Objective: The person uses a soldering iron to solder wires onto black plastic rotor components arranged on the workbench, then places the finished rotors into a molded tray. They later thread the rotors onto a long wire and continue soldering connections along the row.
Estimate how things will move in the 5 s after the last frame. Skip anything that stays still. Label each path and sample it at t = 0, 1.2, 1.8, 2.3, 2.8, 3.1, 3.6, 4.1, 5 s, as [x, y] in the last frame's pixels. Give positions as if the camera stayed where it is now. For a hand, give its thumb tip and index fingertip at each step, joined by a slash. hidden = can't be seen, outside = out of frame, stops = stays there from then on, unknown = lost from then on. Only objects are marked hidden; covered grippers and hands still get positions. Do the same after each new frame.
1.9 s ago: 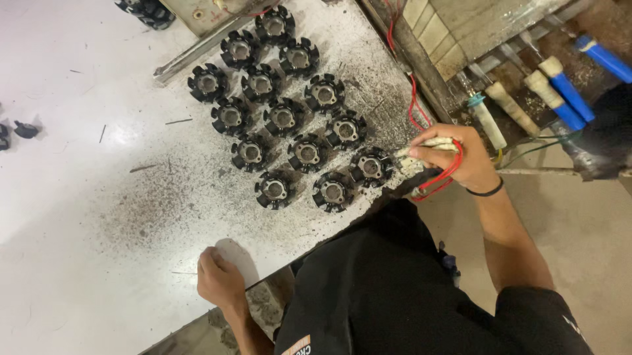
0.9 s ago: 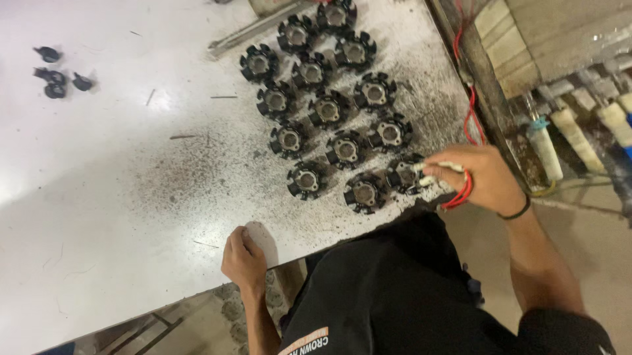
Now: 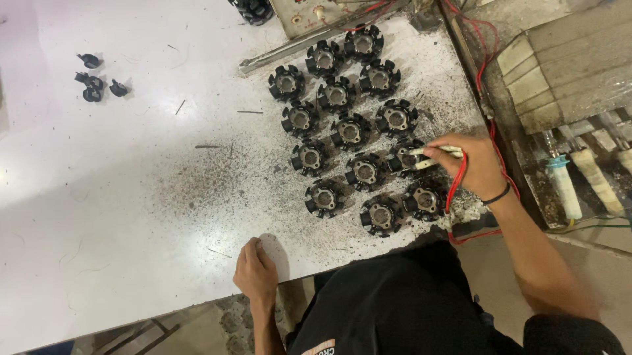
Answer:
white test probes with red leads: [436, 155] [405, 70] [385, 29] [339, 43] [362, 74] [353, 86] [373, 127] [381, 167] [406, 215]
right hand: [426, 153]/[428, 144] [395, 63]/[397, 59] [375, 26]/[380, 19] [331, 40]/[337, 35] [351, 73]/[352, 69] [344, 83]/[348, 76] [365, 127]/[368, 120] [376, 165]/[376, 157] [399, 215]/[402, 207]

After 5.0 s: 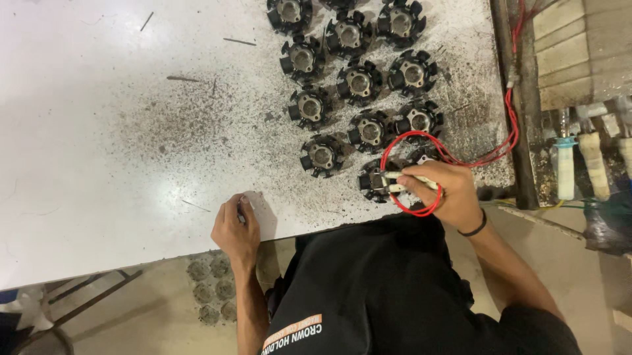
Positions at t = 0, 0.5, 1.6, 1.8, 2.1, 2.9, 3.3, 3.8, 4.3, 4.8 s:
white test probes with red leads: [407, 181] [396, 185] [337, 155] [345, 132] [333, 97] [320, 49] outside [306, 1] hidden hidden
right hand: [400, 180]/[404, 172] [393, 190]/[396, 180] [331, 159]/[330, 149] [340, 133]/[336, 125] [322, 97]/[325, 89] [310, 46]/[315, 40] outside [305, 2]/outside outside unknown

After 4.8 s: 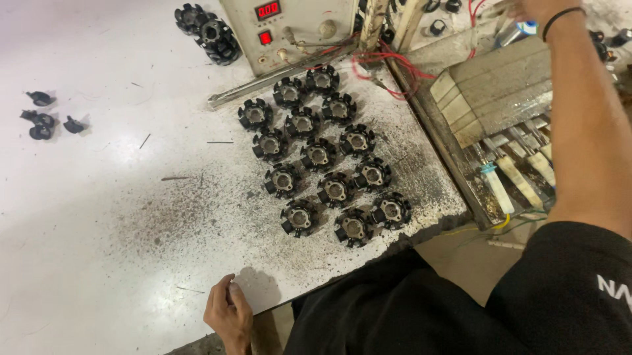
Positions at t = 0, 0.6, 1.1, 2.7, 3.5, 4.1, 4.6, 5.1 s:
black round rotor: [255, 114] [255, 114] [255, 114] hidden hidden hidden [253, 103] [259, 133]
clear molded plastic tray: outside outside outside outside outside outside outside [119, 270]
long thin solder wire: hidden hidden hidden outside [234, 272] outside outside outside
left hand: [232, 281]/[231, 276] [230, 280]/[229, 274] [230, 278]/[230, 271] [193, 300]/[204, 287] [228, 303]/[219, 306] outside unknown

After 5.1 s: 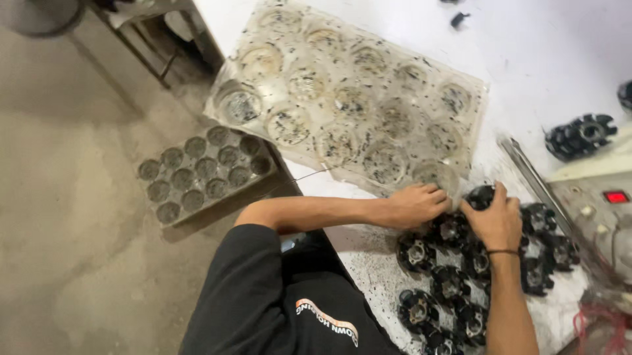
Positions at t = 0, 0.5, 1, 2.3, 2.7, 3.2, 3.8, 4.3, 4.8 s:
black round rotor: [482, 199] [443, 175] [492, 138] stops
black round rotor: [449, 230] [449, 230] [448, 222] [431, 192] [460, 180] stops
black round rotor: [416, 252] [418, 254] [469, 108] [468, 94] stops
black round rotor: [538, 221] [538, 221] [538, 221] [511, 234] [492, 254] [431, 133] [374, 90] [389, 97] [389, 97]
black round rotor: [449, 285] [449, 285] [449, 285] [449, 285] [447, 282] [443, 278] [437, 272] [383, 144] [410, 143]
black round rotor: [417, 311] [417, 311] [417, 311] [417, 311] [420, 316] [451, 298] hidden hidden [376, 194]
black round rotor: [561, 253] [561, 253] [561, 253] [561, 253] [561, 253] [561, 253] [561, 253] [549, 247] [528, 275]
clear molded plastic tray: [348, 101] [423, 147] stops
left hand: [425, 217]/[442, 204] [392, 271]/[411, 254] [454, 143]/[456, 123] [450, 236]/[457, 227] [388, 316]/[411, 309] [441, 308]/[465, 291] [400, 276]/[423, 271] [365, 166]/[360, 151] [362, 219]/[365, 189]
right hand: [464, 203]/[501, 184] [411, 186]/[439, 156] [421, 215]/[466, 196] [474, 231]/[500, 234] [447, 257]/[478, 255] [398, 154]/[420, 137] [369, 119]/[382, 95] [511, 236]/[558, 241] [506, 268]/[529, 282]

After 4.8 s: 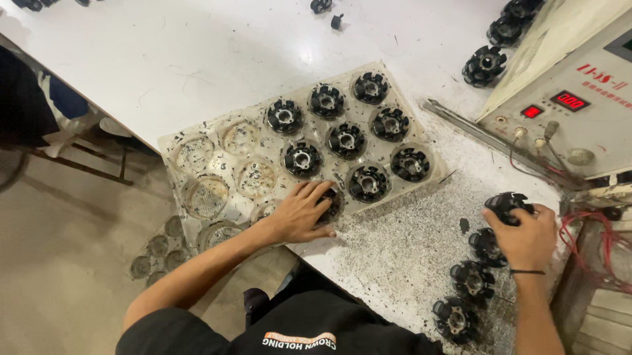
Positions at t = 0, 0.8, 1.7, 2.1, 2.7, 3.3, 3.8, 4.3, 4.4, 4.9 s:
black round rotor: [327, 202] [351, 184] stops
black round rotor: [508, 209] [314, 214] [283, 176] stops
black round rotor: [488, 247] [488, 247] [485, 245] [466, 279] [255, 253] [236, 169] stops
black round rotor: [455, 319] [455, 319] [352, 188] [262, 147] [251, 135] stops
black round rotor: hidden hidden hidden hidden hidden [473, 67] [473, 67] [465, 61] [438, 51] [207, 156]
clear molded plastic tray: [301, 160] [301, 160] [301, 160] [301, 160] [301, 160] [326, 154] [323, 150] [317, 147] stops
left hand: [333, 229]/[324, 200] [400, 313]/[424, 287] [364, 202]/[347, 194] [296, 167]/[275, 150] [236, 188]/[224, 173] [248, 227]/[218, 221] [227, 219]/[218, 209] [228, 204]/[203, 194] [228, 203]/[202, 194] [228, 199]/[212, 190]
right hand: [487, 212]/[515, 214] [312, 238]/[318, 211] [469, 250]/[493, 225] [448, 290]/[479, 255] [283, 279]/[261, 249] [417, 106]/[423, 100] [429, 123]/[446, 110] [436, 64]/[466, 61] [413, 58]/[438, 55] [244, 158]/[237, 149]

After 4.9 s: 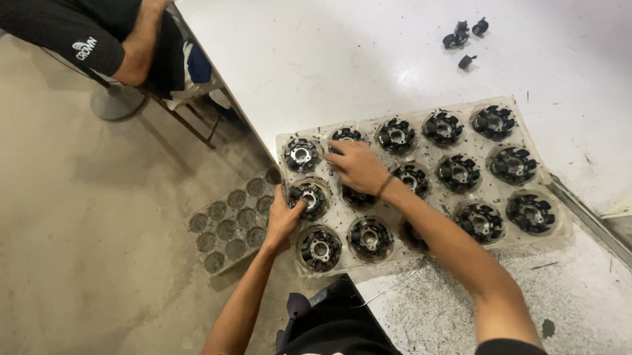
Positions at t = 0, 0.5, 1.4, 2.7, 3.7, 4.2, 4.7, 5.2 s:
clear molded plastic tray: [410, 184] [409, 185] [502, 111] [587, 65] stops
long thin solder wire: [383, 292] [383, 292] [383, 292] [372, 209] stops
small black plastic bobbin: hidden hidden hidden hidden [318, 129] [386, 139] stops
bunch of small black plastic bobbins: hidden hidden outside outside outside [362, 117] [425, 99] [432, 121]
left hand: [304, 199]/[292, 185] [305, 202]/[294, 189] [418, 151]/[399, 145] [320, 208]/[314, 201] [326, 122]/[296, 92] [378, 96]/[372, 81] [454, 83]/[453, 46] [451, 85]/[454, 71]
right hand: [334, 168]/[330, 157] [531, 236]/[558, 232] [535, 197]/[559, 179] [421, 205]/[430, 206] [414, 217]/[439, 187] [414, 217]/[439, 190] [423, 213]/[455, 190] [430, 207]/[477, 189]

